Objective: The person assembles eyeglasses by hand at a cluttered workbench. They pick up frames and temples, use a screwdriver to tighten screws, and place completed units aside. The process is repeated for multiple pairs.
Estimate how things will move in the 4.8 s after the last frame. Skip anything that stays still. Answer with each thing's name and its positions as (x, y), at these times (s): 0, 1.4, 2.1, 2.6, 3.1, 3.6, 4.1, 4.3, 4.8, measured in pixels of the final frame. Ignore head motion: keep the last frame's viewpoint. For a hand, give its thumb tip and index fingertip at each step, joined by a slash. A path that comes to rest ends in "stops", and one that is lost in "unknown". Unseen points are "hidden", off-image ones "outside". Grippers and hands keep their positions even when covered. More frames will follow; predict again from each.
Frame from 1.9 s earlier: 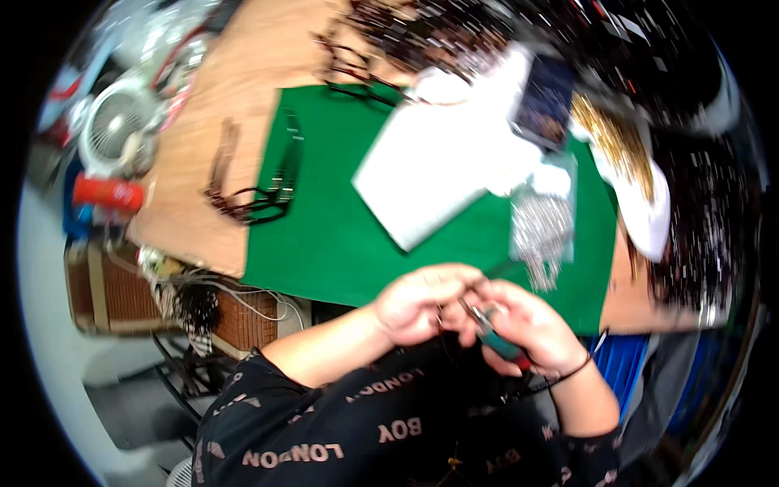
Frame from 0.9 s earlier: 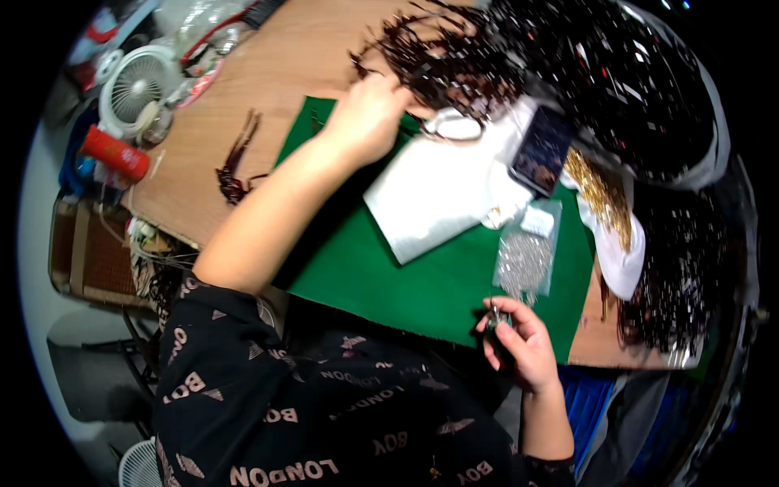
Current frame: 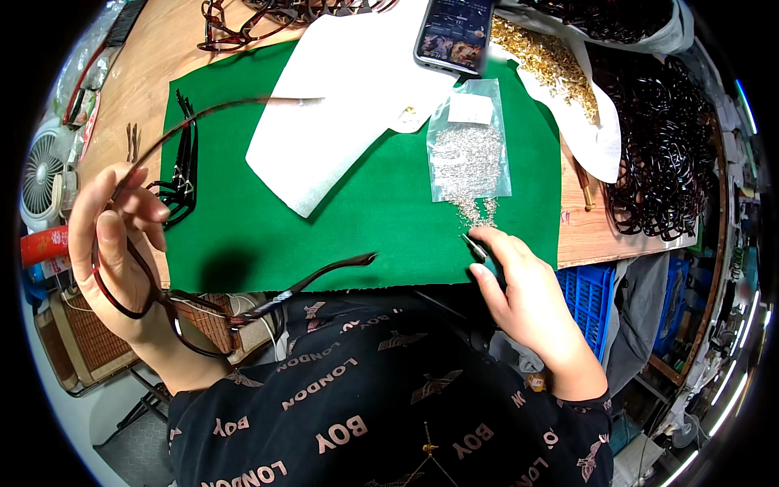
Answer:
green and red screwdriver: (481, 256) (431, 302) (487, 263) (473, 276) (456, 290) (438, 306) (431, 308) (437, 307) (458, 259)
dark tortoiseshell eyeglass frame: (170, 310) (406, 334) (292, 245) (274, 222) (402, 322) (399, 331) (408, 339) (411, 337) (158, 228)
left hand: (100, 225)/(109, 173) (364, 233)/(385, 179) (195, 183)/(212, 143) (342, 250)/(341, 212) (283, 230)/(305, 257) (348, 233)/(395, 233) (361, 243)/(406, 240) (362, 246)/(411, 244) (173, 266)/(146, 235)
right hand: (480, 267)/(480, 230) (417, 265)/(387, 263) (486, 271)/(485, 236) (481, 277)/(470, 239) (486, 278)/(469, 236) (428, 301)/(398, 272) (415, 282)/(384, 267) (428, 270)/(391, 273) (452, 230)/(431, 219)

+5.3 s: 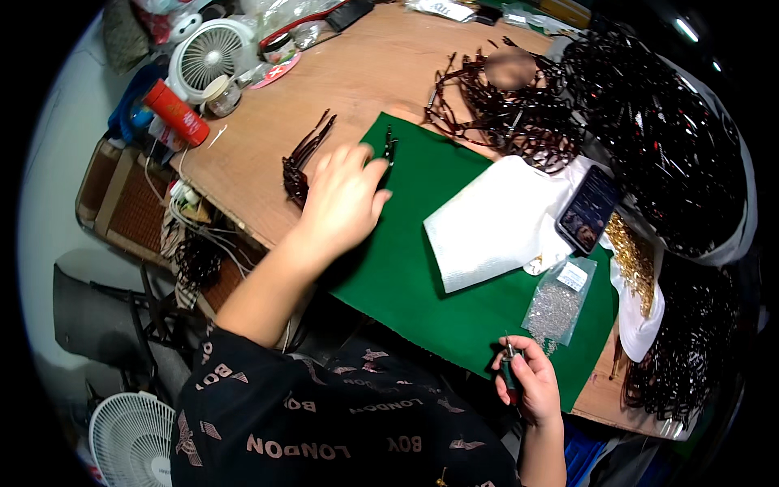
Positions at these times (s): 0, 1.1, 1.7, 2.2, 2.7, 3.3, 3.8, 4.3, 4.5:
green and red screwdriver: (510, 371) hidden (500, 396) (493, 388) (529, 379) (514, 385) (497, 392) (493, 383) (498, 384)
dark tortoiseshell eyeglass frame: (454, 122) (467, 299) (462, 404) (463, 405) (427, 320) (443, 282) (460, 402) (463, 402) (467, 402)
left hand: (378, 192)/(383, 168) (358, 295)/(403, 266) (473, 319)/(506, 307) (474, 328)/(505, 313) (398, 229)/(422, 206) (441, 323)/(451, 305) (468, 310)/(482, 328) (473, 314)/(491, 333) (478, 315)/(493, 337)
right hand: (516, 355)/(505, 341) (526, 389)/(532, 364) (502, 378)/(485, 355) (499, 360)/(478, 357) (525, 392)/(536, 363) (529, 390)/(533, 364) (501, 368)/(478, 348) (500, 353)/(475, 345) (504, 354)/(480, 350)

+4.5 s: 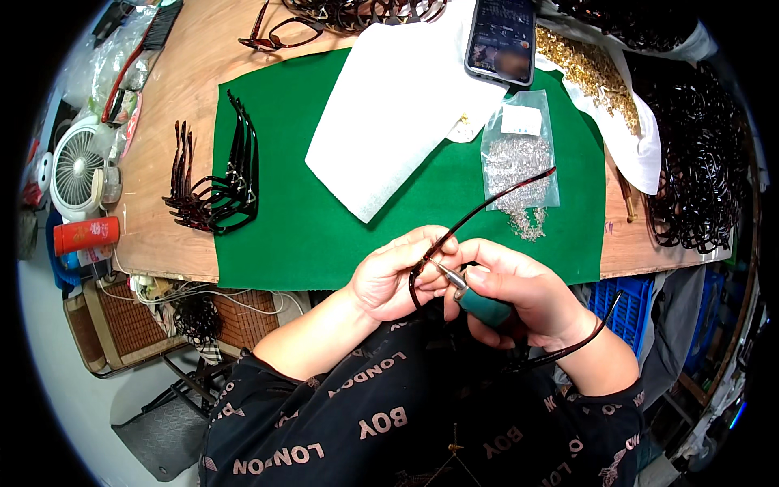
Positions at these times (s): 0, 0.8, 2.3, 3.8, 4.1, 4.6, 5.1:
green and red screwdriver: (482, 304) (515, 264) (543, 265) (554, 273) (553, 271) (537, 272) (499, 316)
dark tortoiseshell eyeglass frame: (458, 338) (225, 268) hidden hidden hidden hidden hidden
dark tortoiseshell eyeglass frame: (281, 35) (281, 35) (167, 215) (471, 346) stops
left hand: (417, 230)/(451, 247) (267, 248)/(250, 225) (102, 164)/(107, 129) (430, 252)/(464, 259) (430, 246)/(469, 255) (429, 251)/(476, 256) (436, 249)/(481, 245)
right hand: (470, 268)/(442, 270) (514, 231)/(488, 229) (540, 273)/(550, 249) (540, 293)/(527, 259) (540, 291)/(526, 258) (527, 288)/(510, 254) (484, 292)/(450, 273)

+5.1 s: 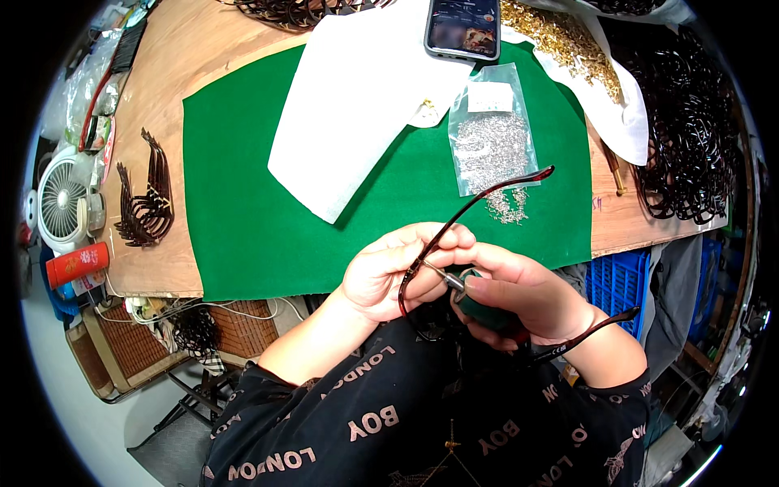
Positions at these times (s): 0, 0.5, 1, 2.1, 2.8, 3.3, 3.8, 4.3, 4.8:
green and red screwdriver: (484, 308) (482, 309) (514, 237) hidden (459, 307) (467, 324) (482, 261) stops
dark tortoiseshell eyeglass frame: (454, 338) (463, 339) (277, 240) (426, 335) (437, 338) (453, 326) (204, 223) stops
dark tortoiseshell eyeglass frame: hidden hidden hidden hidden hidden hidden hidden outside (239, 0)
left hand: (411, 243)/(459, 233) (421, 249)/(473, 242) (191, 199)/(201, 176) (359, 234)/(387, 256) (386, 238)/(433, 231) (393, 296)/(430, 288) (242, 122)/(241, 89) outside (295, 4)/outside
right hand: (465, 284)/(429, 266) (469, 288)/(441, 273) (510, 248)/(521, 221) (488, 262)/(476, 226) (440, 280)/(414, 268) (452, 312)/(420, 299) (477, 268)/(461, 247) stops

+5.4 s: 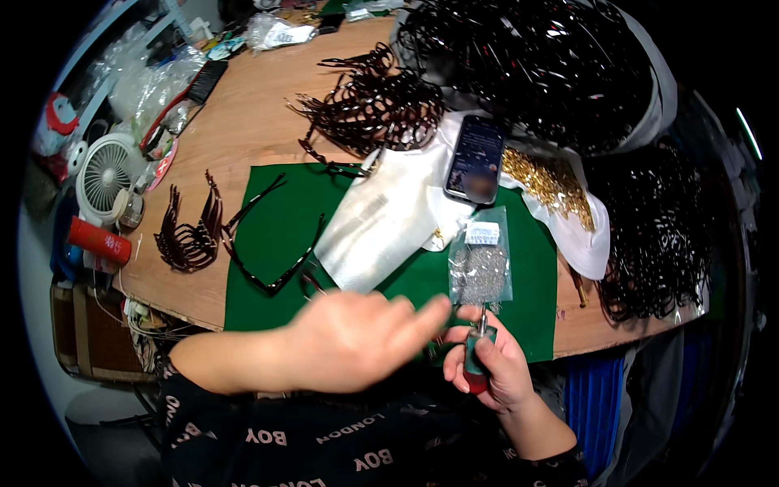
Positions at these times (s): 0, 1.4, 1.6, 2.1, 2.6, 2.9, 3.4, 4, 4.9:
green and red screwdriver: (478, 356) (474, 364) (468, 368) (449, 380) (453, 382) (493, 356) hidden hidden (445, 377)
dark tortoiseshell eyeglass frame: (335, 298) (423, 383) (425, 386) (428, 393) (431, 396) (386, 359) (356, 306) (409, 362) (424, 395)
left hand: (389, 337)/(430, 304) (381, 319)/(415, 338) (399, 315)/(426, 331) (408, 321)/(430, 330) (411, 325)/(432, 337) (338, 281)/(363, 289) (405, 335)/(407, 313) (332, 320)/(360, 314) (399, 321)/(425, 330)
right hand: (472, 338)/(464, 323) (476, 370)/(470, 342) (480, 373)/(472, 343) (440, 361)/(419, 346) (443, 355)/(427, 354) (485, 359)/(485, 330) (489, 364)/(479, 336) (495, 371)/(479, 335) (434, 354)/(411, 348)

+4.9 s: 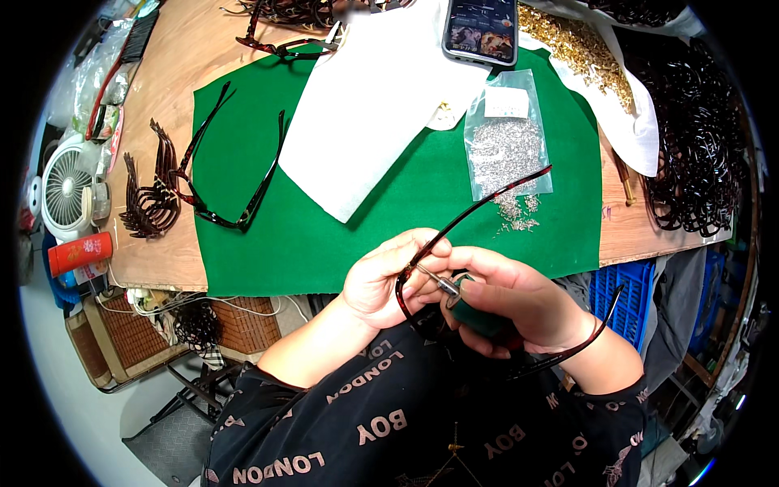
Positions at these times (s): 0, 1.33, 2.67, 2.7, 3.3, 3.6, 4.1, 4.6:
green and red screwdriver: (477, 313) (519, 276) (508, 301) (508, 308) (486, 314) (489, 313) (518, 260) (520, 259)
dark tortoiseshell eyeglass frame: (453, 347) (242, 225) stops
dark tortoiseshell eyeglass frame: (285, 50) (285, 50) (456, 344) (457, 344) (457, 349) (458, 349) (350, 230) (322, 221)
left hand: (405, 237)/(442, 244) (239, 72)/(240, 43) (405, 235)/(437, 189) (410, 236)/(436, 184) (414, 255)/(444, 196) (417, 259)/(447, 210) (308, 194)/(279, 140) (403, 285)/(412, 257)
right hand: (460, 283)/(427, 274) (518, 261)/(498, 235) (498, 291)/(472, 259) (497, 294)/(466, 262) (475, 276)/(440, 273) (474, 277)/(446, 274) (514, 265)/(508, 230) (522, 266)/(513, 235)

